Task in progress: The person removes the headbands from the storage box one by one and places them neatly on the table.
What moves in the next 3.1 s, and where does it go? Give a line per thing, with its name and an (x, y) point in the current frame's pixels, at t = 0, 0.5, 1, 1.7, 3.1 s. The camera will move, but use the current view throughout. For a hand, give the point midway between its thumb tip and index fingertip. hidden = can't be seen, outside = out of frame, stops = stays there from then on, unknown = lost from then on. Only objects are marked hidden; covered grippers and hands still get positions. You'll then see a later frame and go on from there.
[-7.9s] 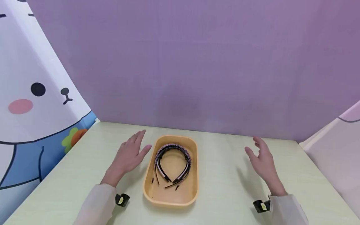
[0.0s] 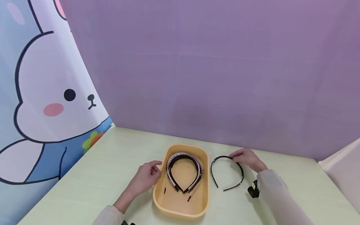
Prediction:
right hand: (229, 159) (227, 156) (225, 153) (227, 152) (215, 151)

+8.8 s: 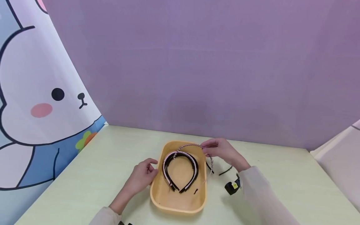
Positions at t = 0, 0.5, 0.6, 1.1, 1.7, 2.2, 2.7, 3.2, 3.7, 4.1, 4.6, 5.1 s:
thin pink and black patterned headband: (193, 145) (208, 146) (211, 146) (220, 149) (239, 154) (240, 162) (236, 171) (229, 177) (227, 179) stops
right hand: (201, 149) (216, 151) (218, 151) (228, 154) (246, 159) (245, 167) (241, 176) (234, 180) (232, 182) stops

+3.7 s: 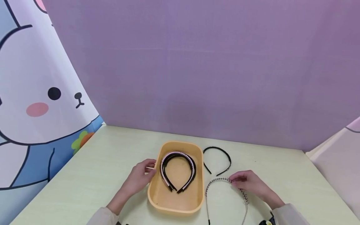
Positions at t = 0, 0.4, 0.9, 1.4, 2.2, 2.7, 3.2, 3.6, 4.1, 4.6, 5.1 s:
right hand: (229, 182) (229, 183) (229, 184) (228, 183) (225, 171) (218, 164) (209, 158) (202, 154) (194, 149) (187, 149) (181, 151)

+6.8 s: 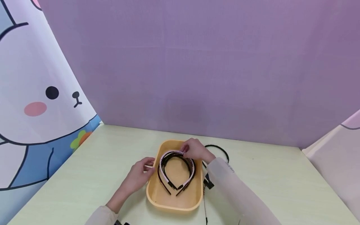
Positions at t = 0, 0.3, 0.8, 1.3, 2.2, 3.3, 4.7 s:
lavender headband with black tips: (177, 152) (179, 149) (189, 147) (197, 147) (214, 147) (237, 151) (247, 155)
right hand: (181, 154) (184, 152) (192, 149) (202, 149) (220, 151) (243, 156) (253, 158)

